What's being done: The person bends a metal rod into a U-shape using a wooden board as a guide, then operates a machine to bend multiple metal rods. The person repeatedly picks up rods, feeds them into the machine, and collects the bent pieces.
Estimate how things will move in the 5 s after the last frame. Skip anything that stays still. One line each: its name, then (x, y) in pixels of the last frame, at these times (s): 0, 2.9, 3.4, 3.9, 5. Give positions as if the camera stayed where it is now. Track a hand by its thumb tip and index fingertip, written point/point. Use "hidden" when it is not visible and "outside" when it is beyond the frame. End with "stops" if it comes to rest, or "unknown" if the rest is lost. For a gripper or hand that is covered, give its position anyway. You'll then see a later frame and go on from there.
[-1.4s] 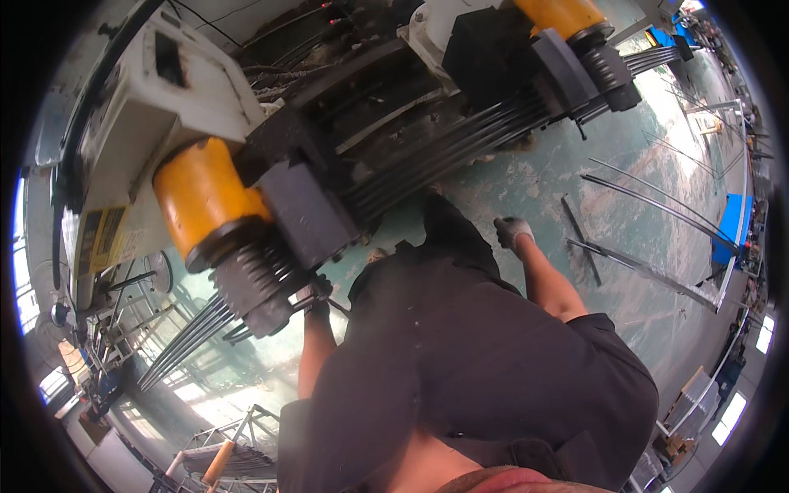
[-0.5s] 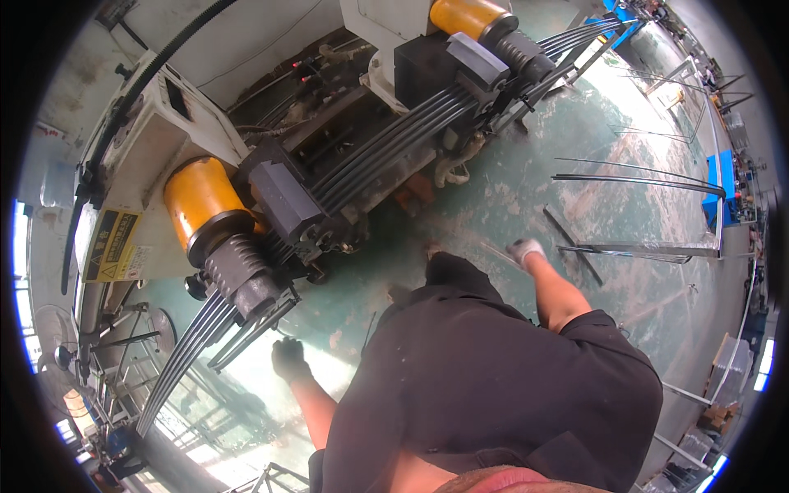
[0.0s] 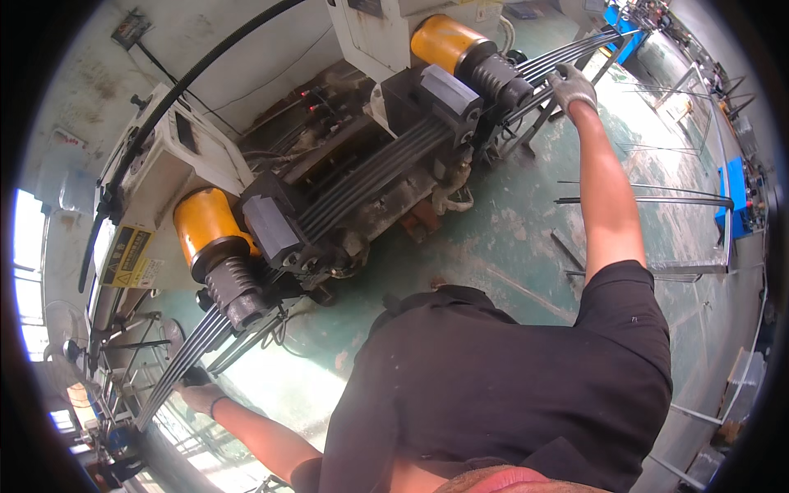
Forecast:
bundle of dark metal rods: (374, 174) (365, 176) (372, 191) (391, 188) (431, 214)
right hand: (548, 75)/(558, 68) outside outside outside (461, 160)/(451, 171)

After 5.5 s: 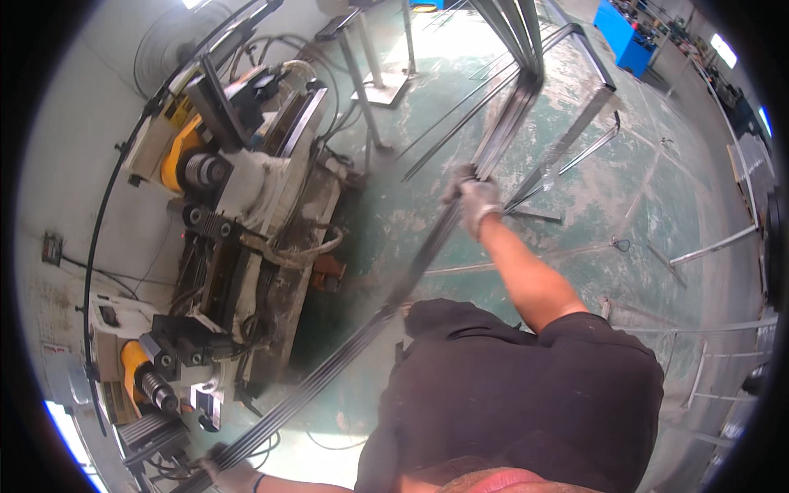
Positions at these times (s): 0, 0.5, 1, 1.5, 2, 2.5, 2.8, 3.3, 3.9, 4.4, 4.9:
bundle of dark metal rods: (425, 256) (612, 184) (614, 97) (599, 69) stops
left hand: (211, 449)/(215, 440) (411, 324)/(419, 317) (460, 270)/(453, 273) (498, 299)/(491, 304) (497, 421)/(490, 419) (493, 457)/(491, 455) outside outside outside outside outside
right hand: (463, 161)/(456, 177) (625, 108)/(624, 119) (596, 90)/(601, 93) (569, 143)/(570, 134) (469, 269)/(467, 266) (426, 355)/(429, 350) (361, 434)/(362, 431) outside outside outside outside

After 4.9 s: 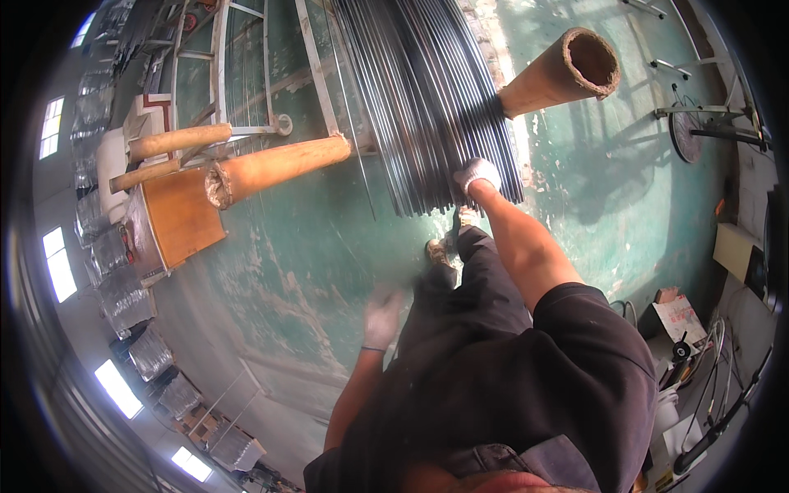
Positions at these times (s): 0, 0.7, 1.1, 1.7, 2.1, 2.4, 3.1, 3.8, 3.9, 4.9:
bundle of dark metal rods: hidden hidden (427, 38) (452, 137) (469, 203) (525, 323) (601, 434) (619, 454) stops
left hand: (396, 294)/(395, 289) (402, 286)/(399, 281) (392, 265)/(389, 256) (467, 191)/(473, 202) (493, 245)/(491, 249) (569, 410)/(578, 406) (638, 471)/(638, 470) (665, 449)/(666, 446) (663, 449)/(664, 446) (659, 422)/(664, 416)
right hand: (458, 176)/(470, 172) (460, 168)/(477, 168) (466, 155)/(473, 164) (485, 441)/(492, 443) (489, 413)/(491, 416) (507, 447)/(510, 446) (562, 474)/(568, 473) (588, 492)/(590, 489) (592, 491)/(593, 488) (600, 491)/(602, 487)

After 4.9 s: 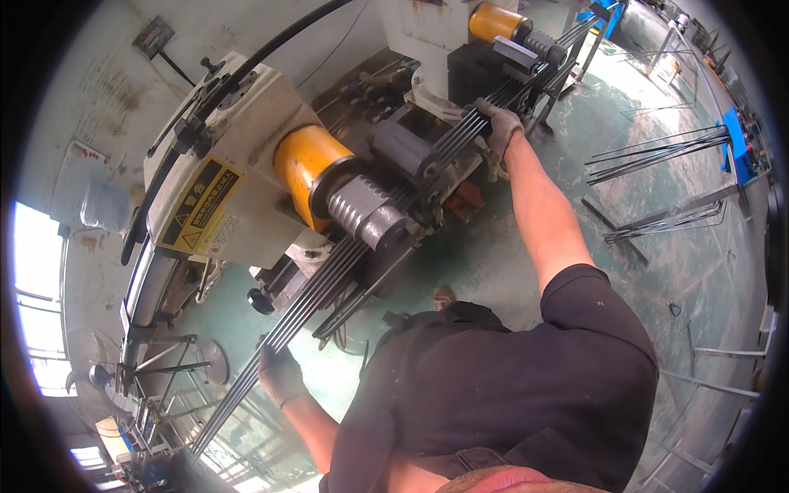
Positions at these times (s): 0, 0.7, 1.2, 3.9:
bundle of dark metal rods: (413, 191) (427, 180) (427, 178) (380, 230)
left hand: (268, 345)/(263, 337) (240, 364)/(238, 357) (275, 340)/(269, 333) (212, 445)/(214, 436)
right hand: (479, 99)/(470, 106) (477, 106)/(472, 116) (472, 112)/(469, 125) (464, 311)/(469, 312)

